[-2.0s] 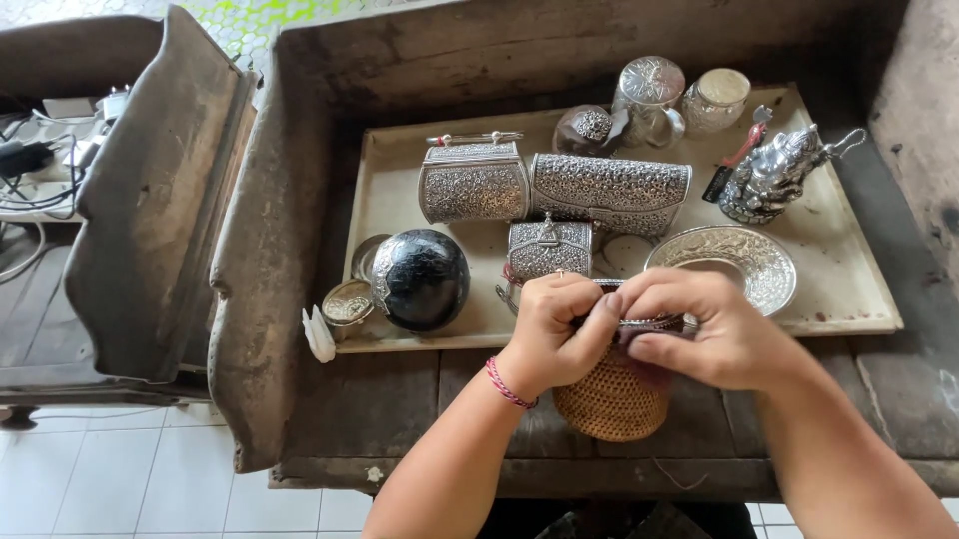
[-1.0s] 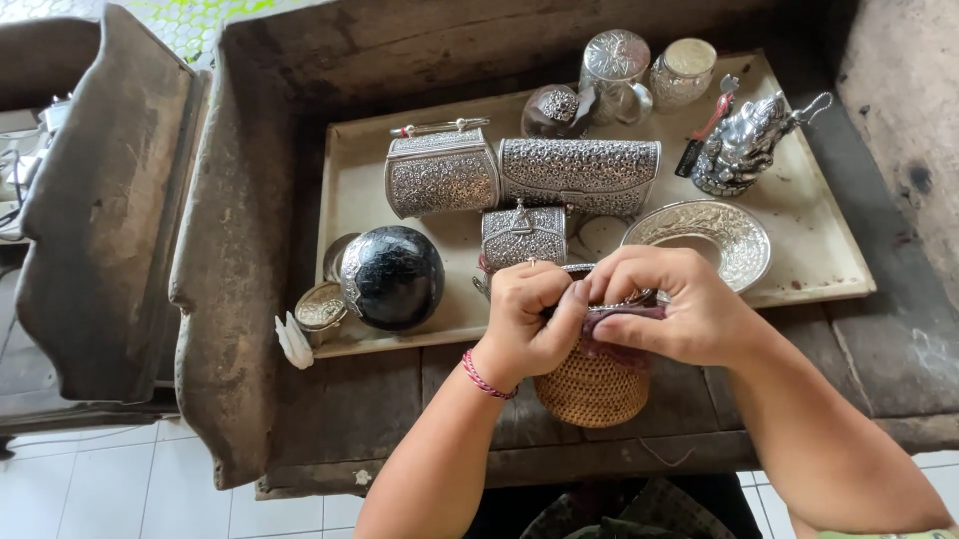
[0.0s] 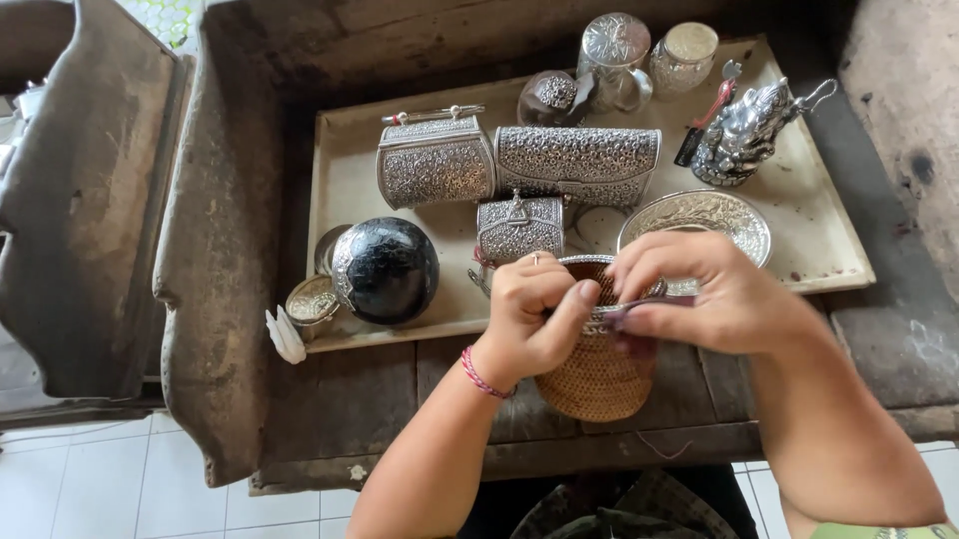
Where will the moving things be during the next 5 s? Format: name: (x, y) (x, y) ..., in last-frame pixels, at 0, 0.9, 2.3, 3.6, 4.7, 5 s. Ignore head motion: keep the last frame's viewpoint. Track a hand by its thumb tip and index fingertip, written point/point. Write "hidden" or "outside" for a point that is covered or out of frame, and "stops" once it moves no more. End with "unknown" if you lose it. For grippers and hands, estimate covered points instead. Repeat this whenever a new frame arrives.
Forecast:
woven basket with silver rim: (593, 344) (611, 335) (605, 339) stops
small purple polishing cloth: (632, 317) (652, 316) (621, 300) (608, 296) (602, 287) (614, 291)
left hand: (591, 282)/(556, 325) (581, 274)/(558, 310) (571, 270)/(541, 317) (577, 272)/(535, 314) (574, 268)/(538, 315) (581, 276)/(546, 321)
right hand: (626, 323)/(621, 309) (654, 308)/(646, 299) (598, 309)/(620, 251) (634, 313)/(630, 302) (612, 327)/(620, 313) (627, 320)/(632, 301)

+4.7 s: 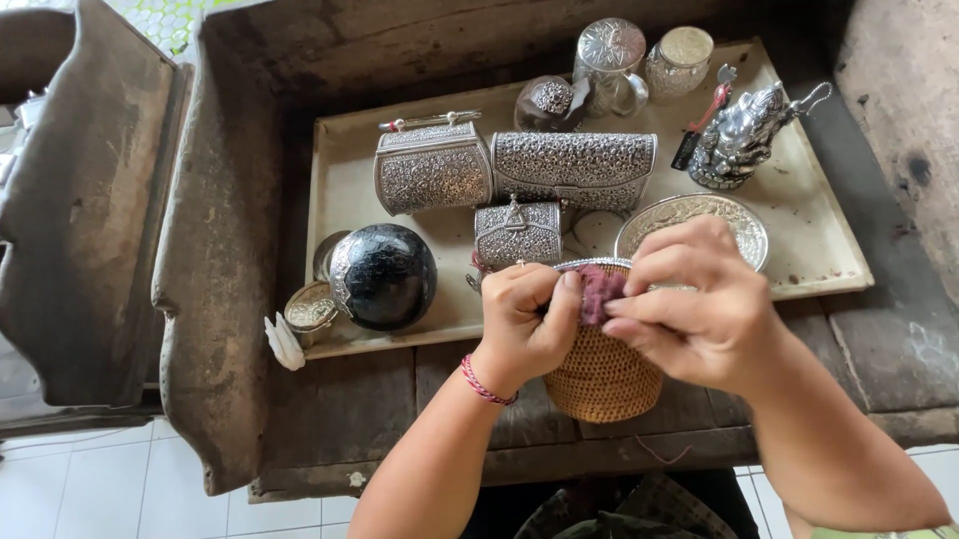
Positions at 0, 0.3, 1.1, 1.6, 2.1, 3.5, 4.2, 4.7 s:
woven basket with silver rim: (602, 346) (603, 346) (604, 343) (597, 344) (591, 341) (583, 338) stops
small purple polishing cloth: (598, 292) (611, 295) (622, 298) (624, 295) (629, 300) (632, 292) stops
left hand: (570, 273)/(535, 320) (577, 280)/(543, 326) (578, 286)/(548, 336) (566, 280)/(536, 327) (558, 280)/(533, 322) (563, 280)/(533, 323) (564, 277)/(551, 319) (572, 284)/(535, 322)
right hand: (608, 332)/(617, 318) (624, 325)/(629, 305) (617, 309)/(617, 294) (611, 309)/(604, 301) (627, 311)/(611, 308) (627, 298)/(611, 269) (628, 302)/(625, 298) (639, 307)/(628, 283)

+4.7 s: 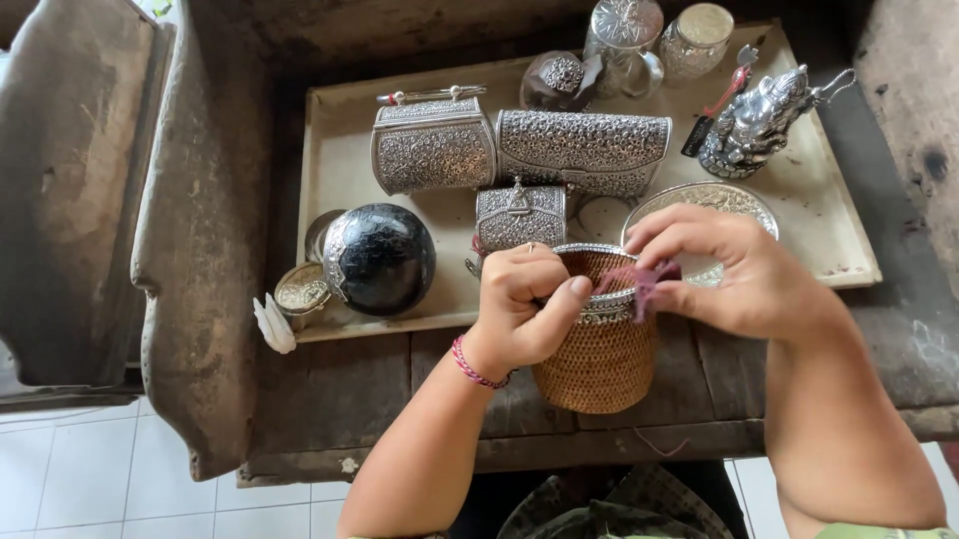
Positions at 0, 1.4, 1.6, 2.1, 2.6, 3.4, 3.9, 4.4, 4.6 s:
left hand: (584, 276)/(543, 314) (607, 279)/(568, 320) (603, 277)/(564, 312) (606, 287)/(581, 319) (595, 284)/(572, 315) (595, 290)/(561, 315) (589, 271)/(568, 307) (593, 279)/(559, 313) (593, 283)/(564, 315)
right hand: (650, 301)/(639, 275) (641, 313)/(626, 284) (636, 312)/(624, 285) (622, 318)/(623, 306) (624, 309)/(625, 297) (658, 306)/(634, 287) (630, 311)/(623, 293) (627, 321)/(618, 295) (633, 315)/(614, 292)

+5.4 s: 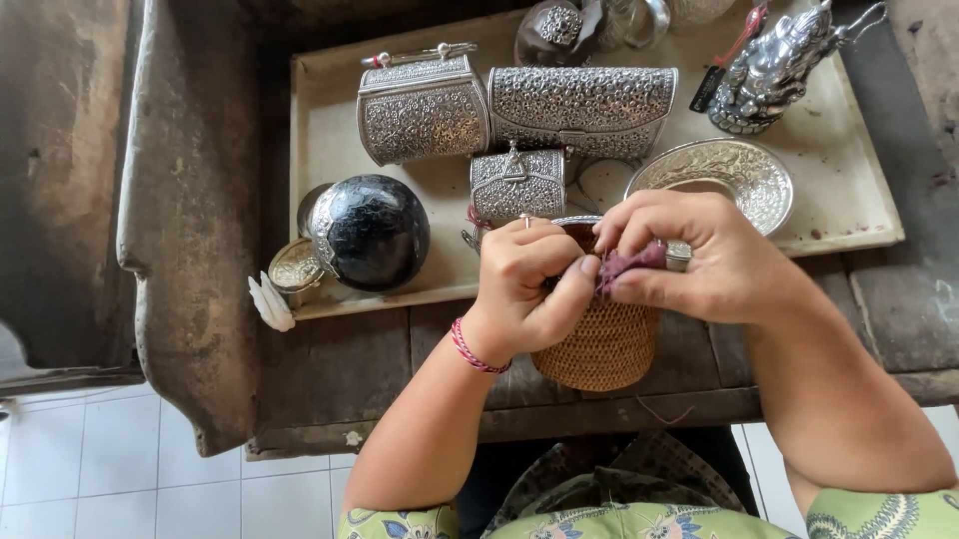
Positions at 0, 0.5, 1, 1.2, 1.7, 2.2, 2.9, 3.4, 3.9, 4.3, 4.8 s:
small purple polishing cloth: (628, 265) (637, 248) (663, 239) (654, 256) (662, 249) (665, 262) (645, 258) (644, 252) (653, 250) stops
left hand: (588, 255)/(565, 290) (572, 245)/(558, 274) (582, 252)/(560, 281) (583, 254)/(561, 284) (579, 260)/(554, 287) (580, 266)/(550, 292) (572, 247)/(573, 269) (594, 252)/(569, 283) (588, 258)/(569, 286) (589, 263)/(572, 287) (577, 283)/(570, 277)
right hand: (611, 295)/(621, 277) (634, 266)/(605, 246) (652, 268)/(639, 248) (643, 284)/(616, 253) (654, 282)/(630, 255) (651, 303)/(633, 271) (636, 282)/(628, 264) (635, 280)/(628, 261) (636, 272)/(631, 252) (637, 271)/(628, 256) (645, 271)/(632, 240)

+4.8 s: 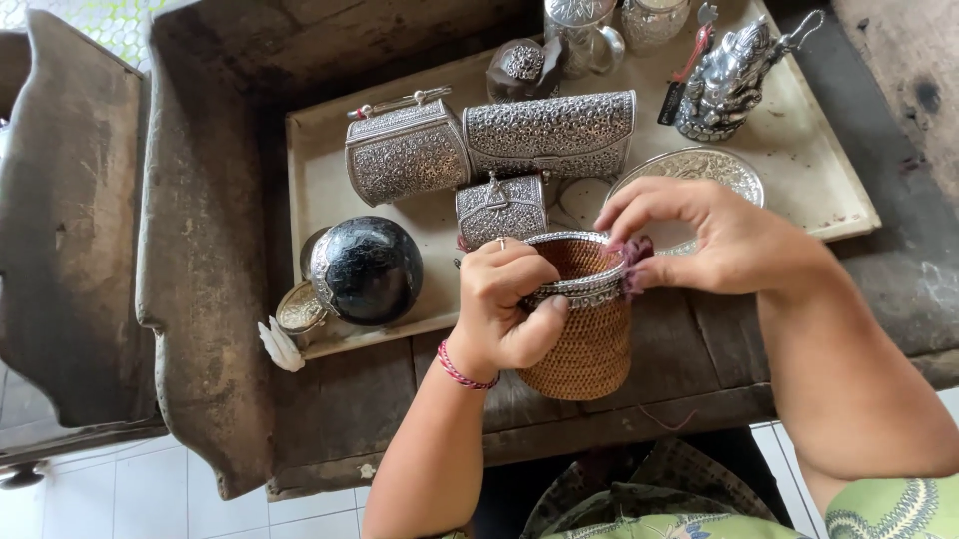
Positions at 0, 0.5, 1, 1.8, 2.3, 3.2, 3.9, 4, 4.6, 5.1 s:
small purple polishing cloth: (634, 260) (631, 268) (661, 251) (598, 270) (626, 264) (603, 277) (631, 272) (630, 271) (603, 279) (599, 277)
left hand: (559, 301)/(554, 296) (556, 302)/(551, 298) (545, 300)/(544, 295) (548, 295)/(545, 288) (545, 292)/(540, 288) (556, 279)/(549, 298) stops
right hand: (627, 283)/(611, 255) (622, 295)/(601, 256) (665, 265)/(661, 251) (594, 287)/(583, 272) (618, 291)/(601, 276) (583, 299)/(591, 282) (630, 297)/(605, 278) (624, 306)/(605, 277) (591, 305)/(587, 289) (590, 308)/(582, 288)

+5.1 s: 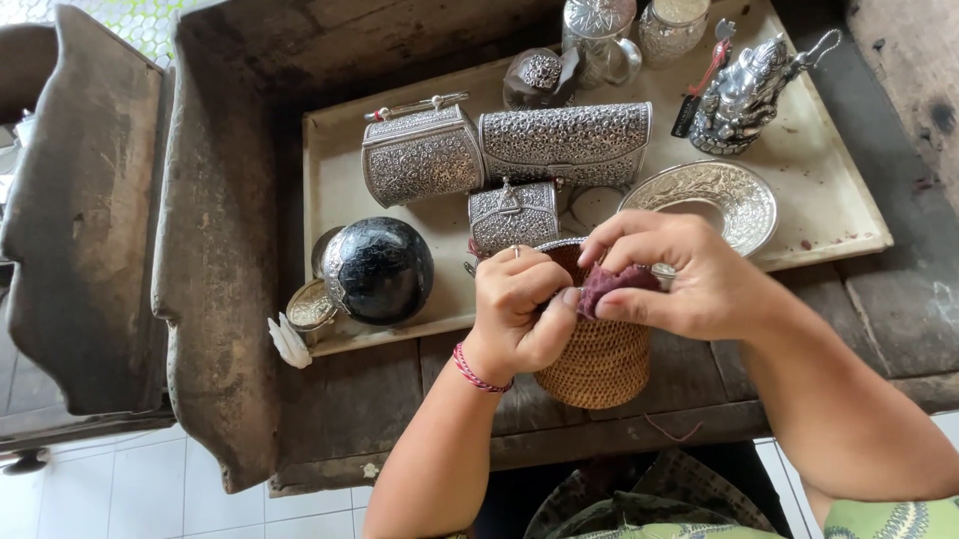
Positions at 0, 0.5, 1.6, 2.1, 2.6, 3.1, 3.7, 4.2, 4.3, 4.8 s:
small purple polishing cloth: (611, 284) (616, 285) (627, 293) (614, 293) (644, 279) (648, 283) (628, 287) (623, 281) stops
right hand: (602, 315)/(594, 295) (607, 318)/(585, 270) (608, 320)/(601, 286) (600, 316)/(604, 298) (629, 307)/(612, 287) (641, 309)/(623, 295) (618, 323)/(606, 292) (611, 311)/(601, 293) (617, 308)/(603, 289) (608, 304)/(601, 285)

